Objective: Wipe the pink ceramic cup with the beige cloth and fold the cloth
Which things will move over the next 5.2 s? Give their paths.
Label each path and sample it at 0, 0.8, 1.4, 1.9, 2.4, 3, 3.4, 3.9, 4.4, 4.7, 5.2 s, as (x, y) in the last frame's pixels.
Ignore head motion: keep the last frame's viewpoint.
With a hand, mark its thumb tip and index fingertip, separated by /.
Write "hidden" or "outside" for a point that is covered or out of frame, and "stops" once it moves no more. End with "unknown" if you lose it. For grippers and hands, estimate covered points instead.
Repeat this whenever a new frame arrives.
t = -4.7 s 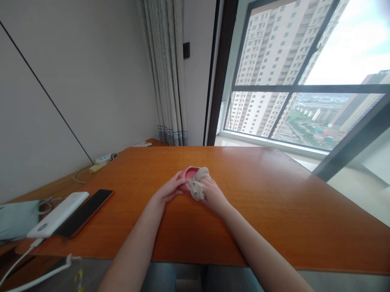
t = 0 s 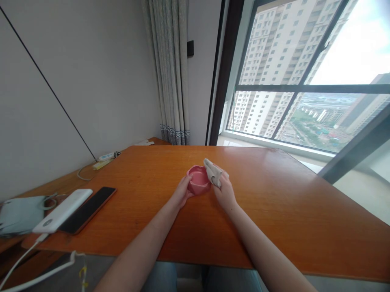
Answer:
pink ceramic cup: (199, 179) (196, 174) (204, 185) (204, 192) (199, 185) (205, 183) (202, 186) (197, 180) (207, 186) (208, 189) (197, 181)
beige cloth: (213, 173) (204, 175) (212, 176) (209, 180) (208, 175) (213, 173) (210, 172) (205, 174) (212, 173) (212, 175) (207, 174)
left hand: (193, 175)/(196, 174) (189, 170)/(194, 166) (191, 172)/(206, 174) (195, 175)/(206, 177) (192, 173)/(199, 172) (193, 173)/(205, 174) (196, 176)/(204, 175) (195, 176)/(195, 167) (201, 183)/(204, 171) (201, 182)/(207, 175) (194, 174)/(198, 170)
right hand: (213, 181)/(210, 167) (204, 188)/(201, 173) (217, 182)/(211, 179) (217, 181)/(208, 175) (211, 182)/(206, 174) (218, 176)/(214, 168) (214, 176)/(210, 167) (208, 186)/(205, 175) (220, 180)/(215, 175) (220, 179)/(216, 176) (212, 184)/(206, 173)

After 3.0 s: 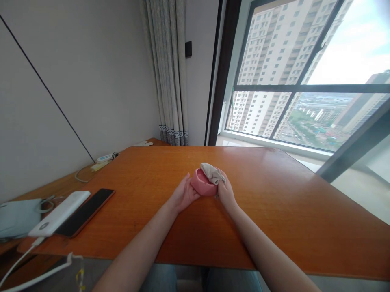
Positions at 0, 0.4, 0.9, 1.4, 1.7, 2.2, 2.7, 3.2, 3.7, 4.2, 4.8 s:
pink ceramic cup: (204, 183) (201, 186) (195, 180) (206, 187) (206, 189) (196, 182) (195, 184) (208, 189) (197, 184) (194, 177) (193, 173)
beige cloth: (212, 174) (208, 172) (204, 175) (211, 174) (211, 175) (205, 174) (204, 176) (211, 175) (204, 175) (221, 174) (208, 180)
left hand: (192, 174)/(204, 174) (194, 176)/(202, 175) (193, 176)/(193, 168) (200, 183)/(202, 172) (199, 183)/(206, 176) (193, 175)/(197, 170) (189, 174)/(198, 171) (197, 182)/(207, 180) (192, 175)/(198, 170) (186, 172)/(191, 169) (187, 173)/(185, 167)
right hand: (216, 177)/(213, 168) (213, 177)/(208, 167) (207, 186)/(203, 176) (218, 180)/(214, 176) (219, 180)/(214, 177) (211, 185)/(205, 174) (208, 188)/(204, 179) (222, 176)/(215, 175) (212, 183)/(206, 176) (227, 171)/(222, 167) (209, 176)/(205, 168)

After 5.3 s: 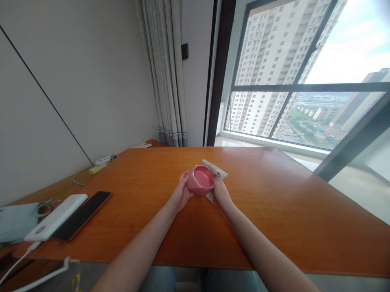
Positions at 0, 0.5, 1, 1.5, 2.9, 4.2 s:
pink ceramic cup: (200, 180) (197, 198) (198, 184) (199, 194) (198, 183) (201, 184)
beige cloth: (215, 174) (200, 178) (211, 171) (203, 173) (211, 171) (213, 170)
left hand: (189, 175)/(190, 171) (192, 182)/(198, 184) (191, 176)/(192, 173) (193, 180)/(199, 179) (189, 175)/(195, 173) unknown
right hand: (211, 174)/(208, 167) (202, 181)/(197, 179) (208, 175)/(205, 167) (206, 176)/(199, 176) (207, 176)/(206, 168) (211, 175)/(208, 168)

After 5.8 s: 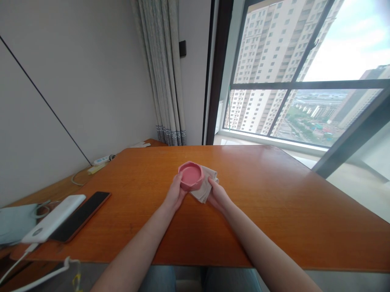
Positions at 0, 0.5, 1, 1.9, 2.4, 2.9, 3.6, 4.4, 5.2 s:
pink ceramic cup: (191, 176) (204, 184) (203, 186) (201, 189) (195, 181) (200, 184) (200, 192) (190, 177) (221, 175)
beige cloth: (205, 184) (216, 179) (214, 178) (214, 180) (207, 192) (208, 191) (209, 190) (206, 200) (206, 204)
left hand: (184, 172)/(188, 169) (199, 189)/(197, 175) (193, 179)/(199, 181) (197, 182)/(199, 178) (187, 174)/(188, 175) (190, 176)/(196, 177) (194, 179)/(200, 182) (182, 171)/(188, 170) (195, 182)/(194, 181)

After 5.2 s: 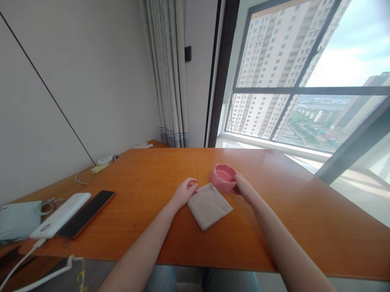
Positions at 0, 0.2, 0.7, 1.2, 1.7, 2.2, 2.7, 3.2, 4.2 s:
pink ceramic cup: (224, 178) (245, 177) (263, 182) stops
beige cloth: (209, 206) (209, 206) (209, 206) (209, 206) (208, 202) (199, 195) (205, 191) (204, 193) (200, 193)
left hand: (199, 184)/(198, 182) (199, 187)/(199, 187) (199, 190)/(201, 190) (197, 194)/(191, 194) (196, 189)/(194, 188) (193, 183)/(195, 182) (181, 188)/(180, 187) (178, 187)/(176, 189) (212, 206)/(212, 204)
right hand: (230, 177)/(227, 173) (251, 177)/(249, 173) (271, 182)/(267, 180) (241, 182)/(240, 180) (213, 191)/(214, 187) (210, 185)/(209, 185) (229, 193)/(228, 183) (228, 196)/(227, 189) (217, 211)/(217, 202)

